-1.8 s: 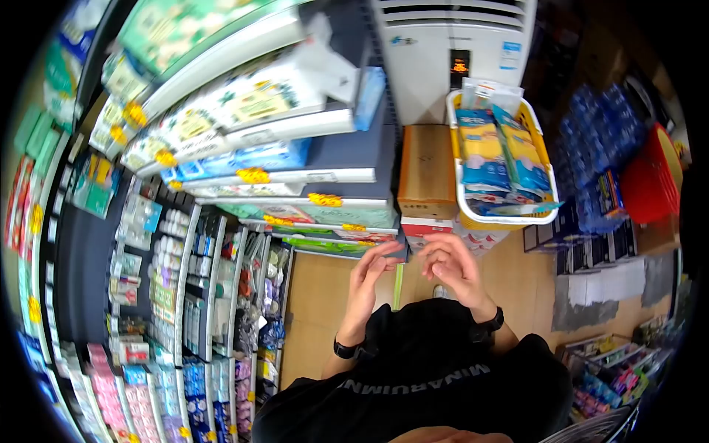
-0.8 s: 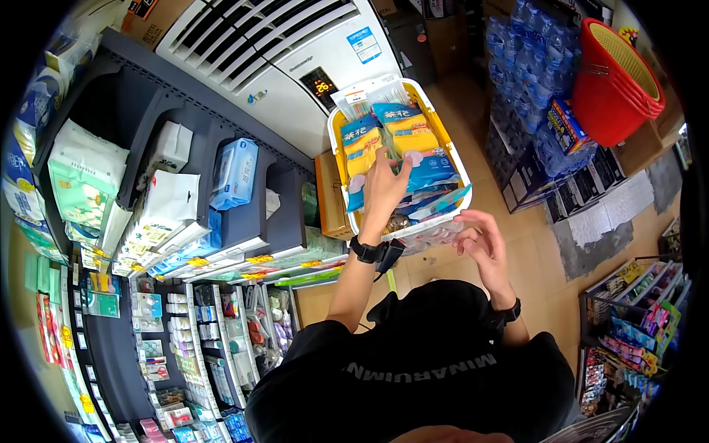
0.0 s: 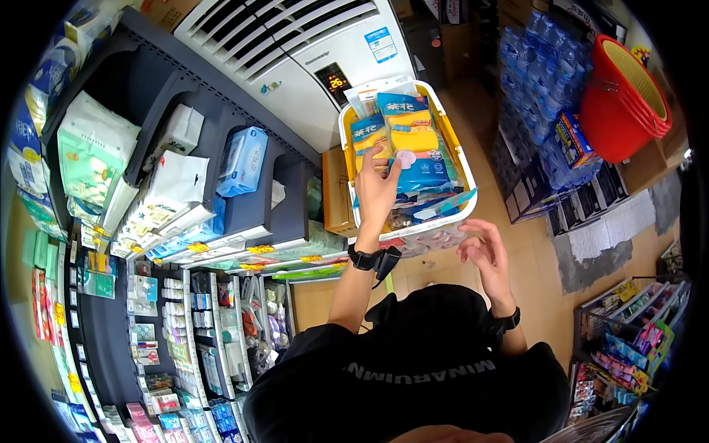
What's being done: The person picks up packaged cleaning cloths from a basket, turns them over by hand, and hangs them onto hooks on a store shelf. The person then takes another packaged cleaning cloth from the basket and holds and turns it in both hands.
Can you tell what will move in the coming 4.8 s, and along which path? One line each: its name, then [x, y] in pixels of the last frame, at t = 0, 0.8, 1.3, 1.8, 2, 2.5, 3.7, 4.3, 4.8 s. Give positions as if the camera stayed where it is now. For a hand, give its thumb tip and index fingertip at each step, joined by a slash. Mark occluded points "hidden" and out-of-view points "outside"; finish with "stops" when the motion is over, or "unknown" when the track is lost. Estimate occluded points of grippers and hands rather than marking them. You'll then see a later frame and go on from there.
blue and yellow sponge cloth pack: [413, 140] [322, 211] [281, 268] [240, 335] [231, 353] [225, 370] [222, 340] [238, 341] [238, 341]
left hand: [399, 164]/[379, 150] [307, 265]/[288, 256] [279, 326]/[260, 322] [246, 376]/[237, 373] [234, 388]/[230, 384] [225, 401]/[223, 395] [219, 368]/[216, 365] [220, 360]/[227, 350] [228, 358]/[232, 354]
right hand: [470, 248]/[469, 222] [383, 258]/[377, 233] [308, 298]/[296, 273] [250, 349]/[238, 331] [240, 365]/[227, 348] [228, 380]/[216, 366] [221, 340]/[213, 330] [233, 348]/[223, 338] [225, 344]/[220, 336]

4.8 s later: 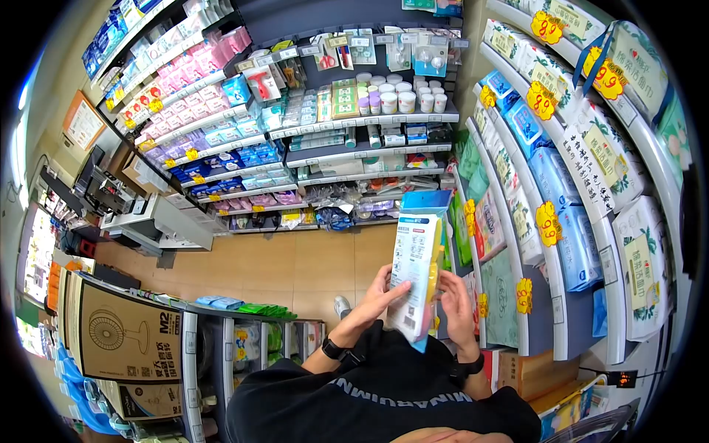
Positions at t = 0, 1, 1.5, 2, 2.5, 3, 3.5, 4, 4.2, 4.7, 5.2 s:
blue and yellow sponge cloth pack: [419, 268] [415, 266] [413, 264] [412, 261] [417, 260] [421, 267] [419, 265] [423, 261] [427, 260] [426, 260] [434, 220]
left hand: [408, 282]/[402, 264] [384, 280]/[388, 272] [381, 274]/[385, 267] [381, 270]/[385, 262] [385, 270]/[389, 262] [405, 280]/[406, 268] [409, 283]/[402, 263] [399, 279]/[394, 259] [402, 280]/[397, 258] [401, 283]/[394, 260] [413, 248]/[403, 224]
right hand: [439, 296]/[442, 271] [442, 291]/[451, 270] [439, 295]/[441, 274] [437, 294]/[441, 271] [440, 292]/[445, 271] [436, 296]/[443, 274] [437, 295]/[436, 278] [451, 289]/[452, 272] [453, 292]/[457, 272] [453, 301]/[460, 278] [450, 287]/[457, 264]

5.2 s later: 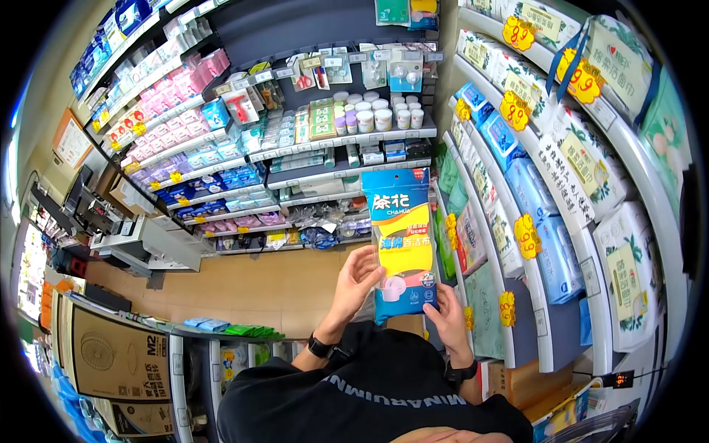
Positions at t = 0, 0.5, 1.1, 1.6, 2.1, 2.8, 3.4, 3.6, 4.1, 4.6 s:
blue and yellow sponge cloth pack: [402, 244] [418, 142] [416, 38] [425, 6] [431, 0] [427, 0] [429, 4] stops
left hand: [384, 271]/[374, 247] [402, 196]/[391, 170] [400, 76]/[393, 60] [407, 34]/[402, 21] [412, 26]/[407, 12] [405, 24]/[400, 14] [377, 40]/[373, 31] [371, 47]/[367, 39] [371, 80]/[372, 71] [354, 111]/[359, 108]
right hand: [424, 307]/[432, 283] [438, 206]/[446, 190] [428, 79]/[441, 69] [433, 41]/[445, 34] [438, 33]/[449, 27] [438, 29]/[447, 25] [440, 29]/[451, 29] [440, 34]/[453, 33] [409, 77]/[411, 67] [423, 124]/[426, 112]

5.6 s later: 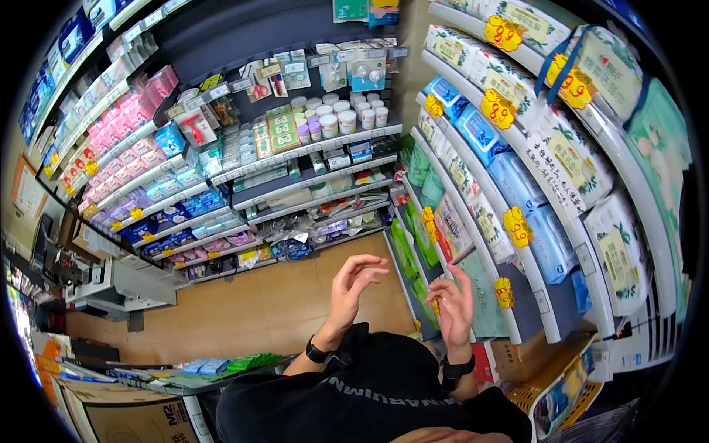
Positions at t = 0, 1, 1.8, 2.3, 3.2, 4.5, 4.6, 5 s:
white and green cleaning cloth pack: hidden hidden [536, 431] [536, 431] [538, 430] [545, 396] [534, 391] [486, 370]
right hand: [446, 298]/[450, 265] [460, 410]/[473, 389] outside outside outside [547, 430]/[553, 422] [543, 424]/[548, 415] [512, 402]/[519, 387]

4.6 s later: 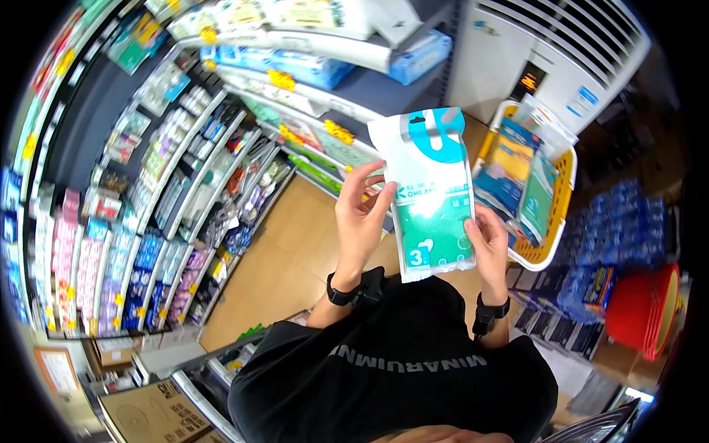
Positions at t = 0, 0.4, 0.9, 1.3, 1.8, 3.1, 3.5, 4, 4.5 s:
white and green cleaning cloth pack: [429, 194] [335, 204] [237, 242] [217, 250] [212, 249] [212, 238] [215, 228] stops
left hand: [395, 187]/[381, 164] [288, 224]/[279, 211] [202, 270]/[196, 260] [182, 276]/[181, 265] [180, 274]/[177, 262] [185, 257]/[197, 244] [182, 256]/[187, 247] [182, 258]/[183, 248] [181, 260]/[182, 250]
right hand: [465, 223]/[466, 208] [358, 214]/[358, 194] [237, 245]/[234, 226] [210, 257]/[208, 239] [205, 256]/[203, 237] [197, 249]/[196, 238] [211, 233]/[210, 221] stops

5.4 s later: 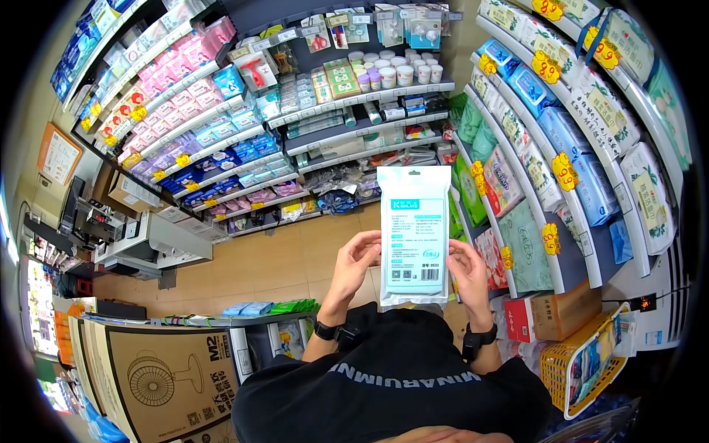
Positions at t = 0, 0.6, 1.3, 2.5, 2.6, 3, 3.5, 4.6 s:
white and green cleaning cloth pack: [414, 236] [416, 239] [423, 245] [427, 237] [424, 237] [418, 233] [431, 216] [464, 109]
left hand: [380, 246]/[383, 235] [381, 249]/[384, 238] [400, 254]/[401, 240] [402, 247]/[394, 231] [396, 246]/[390, 229] [393, 247]/[387, 230] [407, 234]/[403, 217] [455, 128]/[443, 114]
right hand: [446, 259]/[447, 242] [447, 263]/[449, 246] [443, 270]/[453, 249] [450, 269]/[454, 246] [450, 269]/[453, 246] [446, 265]/[450, 243] [456, 256]/[464, 232] [491, 154]/[492, 136]

